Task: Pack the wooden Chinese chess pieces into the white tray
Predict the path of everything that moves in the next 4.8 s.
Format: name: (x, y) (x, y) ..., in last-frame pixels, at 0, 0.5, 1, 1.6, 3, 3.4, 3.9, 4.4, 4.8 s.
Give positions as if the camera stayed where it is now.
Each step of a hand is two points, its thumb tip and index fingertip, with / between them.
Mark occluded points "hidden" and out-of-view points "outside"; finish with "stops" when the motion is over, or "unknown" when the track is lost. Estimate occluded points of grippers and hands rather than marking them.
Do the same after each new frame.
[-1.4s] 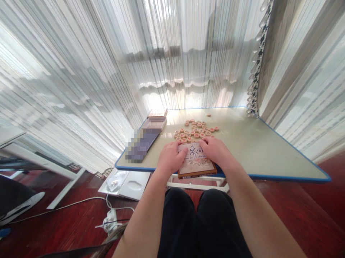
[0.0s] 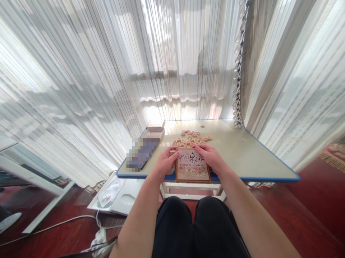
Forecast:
brown Chinese chess box: (192, 165) (210, 164) (253, 177) (246, 160) (226, 123) (226, 122) (217, 121) (215, 120) (216, 118)
left hand: (181, 153)/(180, 150) (195, 149)/(192, 146) (240, 156)/(244, 162) (253, 178)/(246, 162) (233, 128)/(227, 122) (233, 127)/(225, 121) (219, 127)/(214, 121) (219, 123)/(215, 119) (218, 121)/(214, 118)
right hand: (195, 147)/(192, 148) (220, 161)/(216, 154) (272, 175)/(267, 162) (255, 158)/(251, 153) (229, 122)/(228, 121) (231, 120)/(230, 121) (219, 126)/(217, 126) (218, 125)/(217, 123) (218, 125)/(217, 123)

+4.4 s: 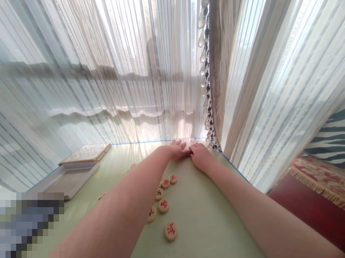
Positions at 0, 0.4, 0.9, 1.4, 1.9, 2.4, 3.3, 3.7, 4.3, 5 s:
white cardboard tray: (69, 181) (69, 181) (69, 181) (69, 181) (69, 181) (69, 189) (111, 152) (152, 184) outside outside
left hand: (192, 150)/(187, 142) (189, 149)/(186, 142) (124, 198)/(128, 174) (132, 208)/(136, 182) (113, 182)/(103, 174) (97, 186)/(100, 178) (90, 182)/(104, 165) (98, 217)/(99, 229) (128, 217)/(132, 208) (102, 199)/(102, 207)
right hand: (191, 153)/(190, 150) (191, 154)/(189, 149) (169, 182)/(173, 168) (135, 208)/(150, 180) (137, 191)/(148, 173) (154, 168)/(162, 157) (165, 161)/(163, 162) (165, 164)/(163, 159) (152, 177)/(148, 174) (134, 225)/(118, 198)

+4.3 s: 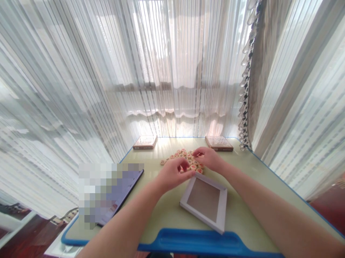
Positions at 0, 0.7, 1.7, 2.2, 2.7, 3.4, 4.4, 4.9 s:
left hand: (191, 174)/(190, 172) (175, 163)/(175, 167) (174, 159)/(174, 161) (165, 162)/(172, 159) (162, 163)/(168, 157) (173, 163)/(178, 164) (176, 166)/(182, 166) (176, 165)/(181, 167)
right hand: (196, 158)/(193, 156) (190, 182)/(177, 167) (191, 170)/(188, 172) (188, 164)/(188, 160) (197, 158)/(198, 160) (201, 159)/(200, 160) (194, 161)/(194, 162) (195, 159)/(194, 161)

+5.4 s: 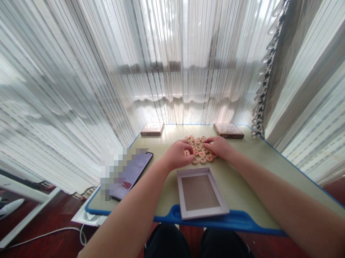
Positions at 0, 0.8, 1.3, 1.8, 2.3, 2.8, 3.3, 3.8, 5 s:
white cardboard tray: (201, 193) (202, 185) (203, 184) (206, 186) (206, 186) (197, 186) (195, 186) (195, 184) (192, 187)
round wooden chess piece: hidden (204, 139) (196, 155) (192, 168) (194, 172) (193, 175) (201, 173) (204, 169) (204, 173)
left hand: (193, 156)/(193, 158) (202, 161)/(198, 161) (183, 162)/(184, 162) (183, 165)/(183, 165) (183, 166)/(182, 165) (180, 164)/(180, 164) stops
right hand: (203, 144)/(203, 144) (202, 139)/(203, 135) (195, 159)/(196, 157) (192, 169)/(192, 167) (200, 172)/(194, 173) (198, 177)/(198, 176) (205, 175)/(203, 173) (205, 172)/(203, 171) (205, 173)/(203, 175)

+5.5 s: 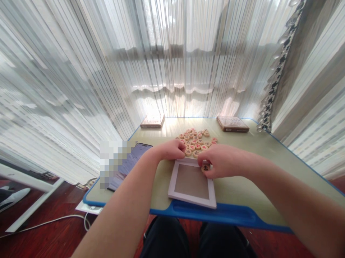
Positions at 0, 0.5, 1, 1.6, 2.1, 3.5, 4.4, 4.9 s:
white cardboard tray: (192, 182) (193, 183) (195, 182) (194, 181) (194, 181) (194, 181) (194, 181) (187, 176)
left hand: (179, 158)/(179, 157) (180, 159)/(179, 157) (180, 158)/(179, 156) (182, 152)/(179, 154) (180, 138)/(181, 144) (188, 150)/(186, 151) (189, 164)/(186, 162) (177, 156)/(179, 158)
right hand: (208, 173)/(203, 171) (209, 170)/(206, 170) (209, 169)/(205, 168) (201, 156)/(201, 158) (196, 143)/(195, 144) (207, 139)/(205, 139) (206, 140)/(208, 140) (200, 146)/(199, 143)

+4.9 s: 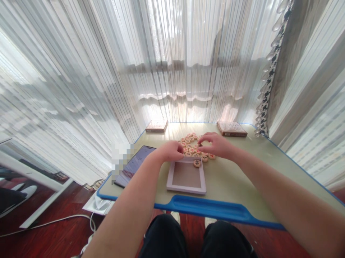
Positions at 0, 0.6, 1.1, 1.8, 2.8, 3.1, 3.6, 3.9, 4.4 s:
white cardboard tray: (187, 175) (187, 176) (188, 178) (189, 178) (191, 178) (192, 180) (190, 182) stops
round wooden chess piece: (200, 145) (192, 167) (194, 170) (194, 169) (200, 174) stops
left hand: (178, 156)/(180, 159) (186, 155)/(182, 157) (186, 156)/(182, 159) (186, 156)/(181, 158) (185, 158)/(185, 162) (186, 160)/(186, 163) stops
right hand: (199, 148)/(198, 146) (195, 170)/(192, 169) (196, 173)/(195, 173) (197, 171)/(196, 172) (201, 152)/(198, 153) (199, 155)/(197, 156) (200, 157)/(196, 155) stops

